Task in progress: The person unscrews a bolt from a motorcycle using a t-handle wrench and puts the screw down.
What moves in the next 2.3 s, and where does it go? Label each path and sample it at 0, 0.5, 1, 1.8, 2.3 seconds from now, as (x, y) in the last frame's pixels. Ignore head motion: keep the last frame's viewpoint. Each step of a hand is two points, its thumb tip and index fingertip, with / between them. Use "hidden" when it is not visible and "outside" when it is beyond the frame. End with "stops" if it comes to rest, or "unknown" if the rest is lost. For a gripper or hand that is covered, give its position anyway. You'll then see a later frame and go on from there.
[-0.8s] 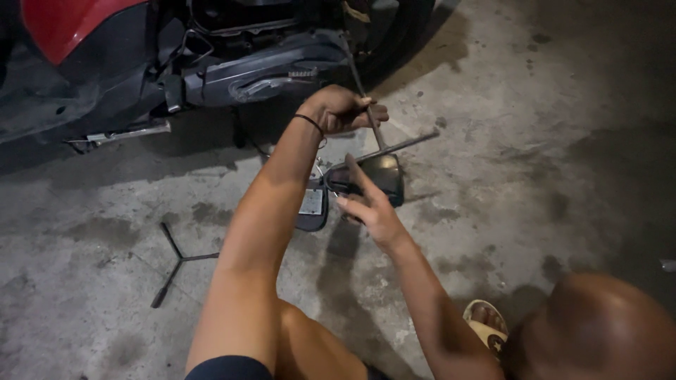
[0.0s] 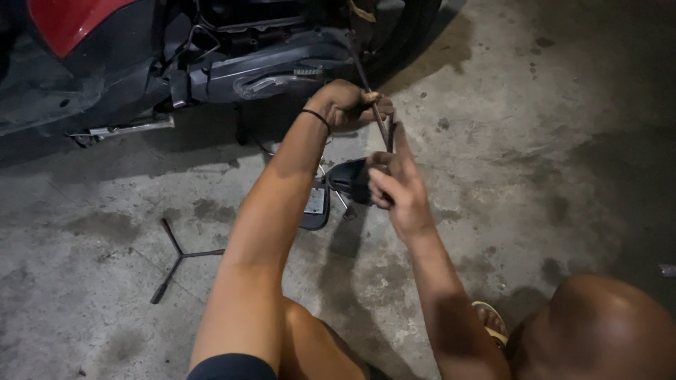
left hand: (393, 86)/(386, 100) (387, 87)/(381, 103) (383, 92)/(380, 111) (383, 91)/(378, 104) (374, 94)/(372, 106)
right hand: (375, 171)/(400, 128) (353, 195)/(353, 176) (376, 172)/(397, 129) (386, 177)/(394, 154) (342, 200)/(355, 153)

